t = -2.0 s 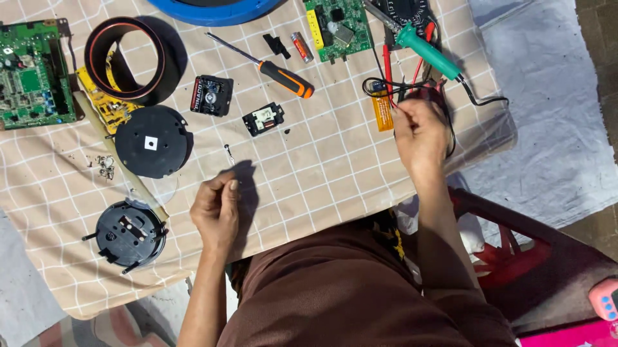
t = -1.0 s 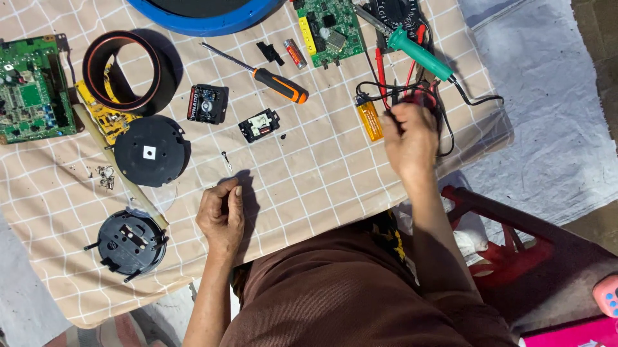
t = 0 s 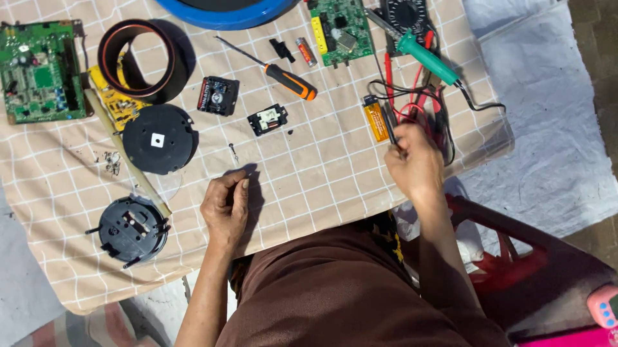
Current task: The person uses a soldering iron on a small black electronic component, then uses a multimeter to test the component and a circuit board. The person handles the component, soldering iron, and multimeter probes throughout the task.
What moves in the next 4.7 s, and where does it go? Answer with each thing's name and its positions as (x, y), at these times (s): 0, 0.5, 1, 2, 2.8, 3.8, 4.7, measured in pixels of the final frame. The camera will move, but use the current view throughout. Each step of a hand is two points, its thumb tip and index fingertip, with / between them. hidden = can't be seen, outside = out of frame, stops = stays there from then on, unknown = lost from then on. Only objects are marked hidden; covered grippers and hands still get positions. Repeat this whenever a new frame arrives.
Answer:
black multimeter probe: (392, 135) (288, 208) (271, 186) (279, 102) (288, 106) (294, 101) (289, 109)
left hand: (245, 179)/(243, 174) (306, 203)/(307, 186) (275, 176)/(282, 180) (269, 138)/(242, 112) stops
right hand: (393, 148)/(396, 133) (316, 209)/(303, 203) (301, 211)/(299, 199) (294, 88)/(294, 95) (313, 86)/(309, 95) (307, 85)/(306, 93) (297, 89)/(299, 104)

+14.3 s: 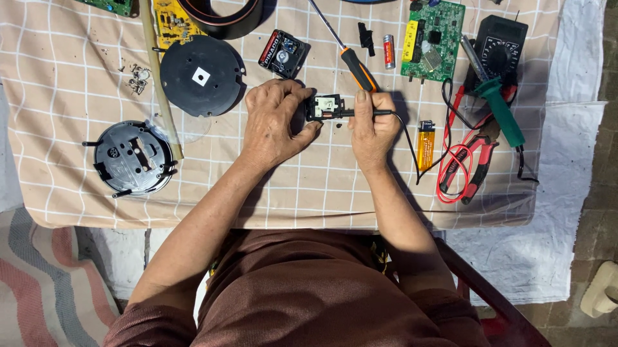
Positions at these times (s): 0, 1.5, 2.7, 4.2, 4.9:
black multimeter probe: (361, 113) (353, 118) (352, 118) (376, 94) (374, 100)
right hand: (362, 92)/(356, 114) (345, 101)/(349, 117) (342, 102)/(347, 116) (370, 92)/(379, 87) (381, 90)/(376, 93)

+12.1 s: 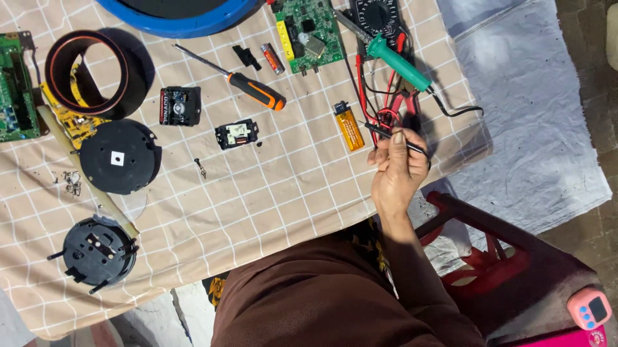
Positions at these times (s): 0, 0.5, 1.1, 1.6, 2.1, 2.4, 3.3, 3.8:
black multimeter probe: (394, 138) (390, 136) (284, 234) (271, 244) (220, 218) (225, 217) (251, 206) (251, 247)
red multimeter probe: (360, 77) (360, 77) (360, 77) (360, 77) (360, 77) (363, 80) (229, 236) (229, 230)
right hand: (400, 136)/(398, 131) (391, 137)/(389, 128) (293, 238)/(279, 230) (285, 239)/(277, 238) (369, 125)/(368, 116) (369, 114)/(367, 105) (267, 267)/(247, 272) (241, 254)/(211, 260)

